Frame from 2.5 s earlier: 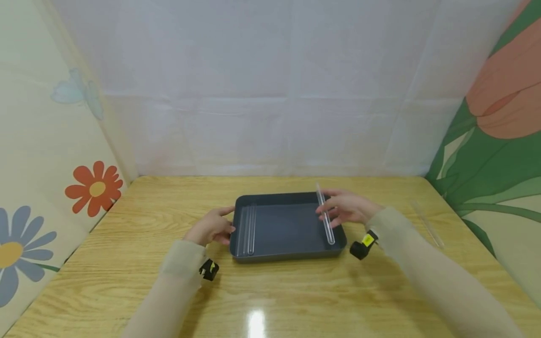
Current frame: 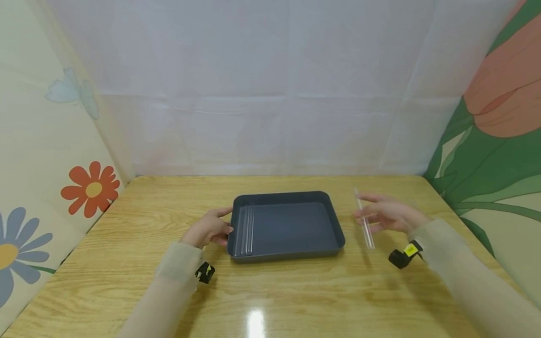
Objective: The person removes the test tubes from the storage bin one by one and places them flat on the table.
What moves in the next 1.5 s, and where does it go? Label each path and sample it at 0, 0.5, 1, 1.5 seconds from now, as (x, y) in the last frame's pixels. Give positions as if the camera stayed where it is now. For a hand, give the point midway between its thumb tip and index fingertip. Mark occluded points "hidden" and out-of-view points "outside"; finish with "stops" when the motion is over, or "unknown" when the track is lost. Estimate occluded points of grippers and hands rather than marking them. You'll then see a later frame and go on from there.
clear glass test tube: (364, 219) (373, 223) (385, 226) (393, 230)
right hand: (349, 203) (356, 207) (368, 211) (375, 216)

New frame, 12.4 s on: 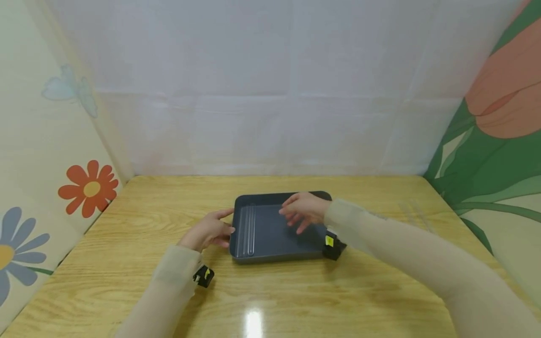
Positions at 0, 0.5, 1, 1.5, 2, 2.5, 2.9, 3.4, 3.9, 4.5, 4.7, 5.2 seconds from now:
clear glass test tube: (251, 230) (251, 230) (251, 230) (251, 230) (251, 230) (251, 230) (251, 230) (253, 230) (258, 229) (264, 219) (268, 218) (277, 217)
right hand: (272, 210) (265, 210) (256, 210) (250, 213) (246, 217) (244, 219) (244, 222) (246, 224) (247, 223) (248, 215) (252, 210) (261, 205)

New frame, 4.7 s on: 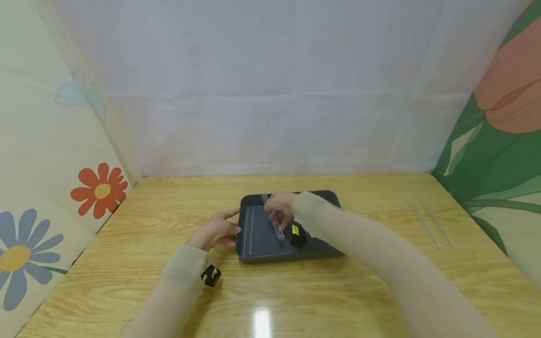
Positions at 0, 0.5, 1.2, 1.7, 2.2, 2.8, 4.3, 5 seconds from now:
clear glass test tube: (273, 218) (282, 217) (296, 213) (305, 213) (313, 213) (326, 214) (356, 218) (374, 221)
right hand: (257, 210) (266, 205) (279, 201) (289, 201) (298, 201) (310, 201) (341, 205) (357, 207)

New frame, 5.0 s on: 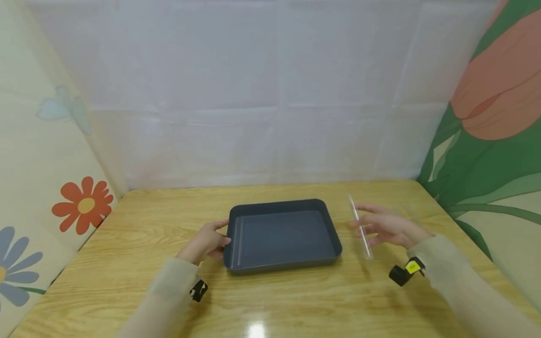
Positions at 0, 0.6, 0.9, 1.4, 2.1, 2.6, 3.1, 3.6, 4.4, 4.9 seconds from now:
clear glass test tube: (360, 227) (375, 231) (383, 230) (392, 231) (400, 231) (401, 231) (398, 229) (397, 232) (397, 235) (398, 238)
right hand: (344, 214) (360, 217) (368, 217) (377, 217) (384, 218) (384, 219) (384, 217) (382, 219) (380, 225) (381, 225)

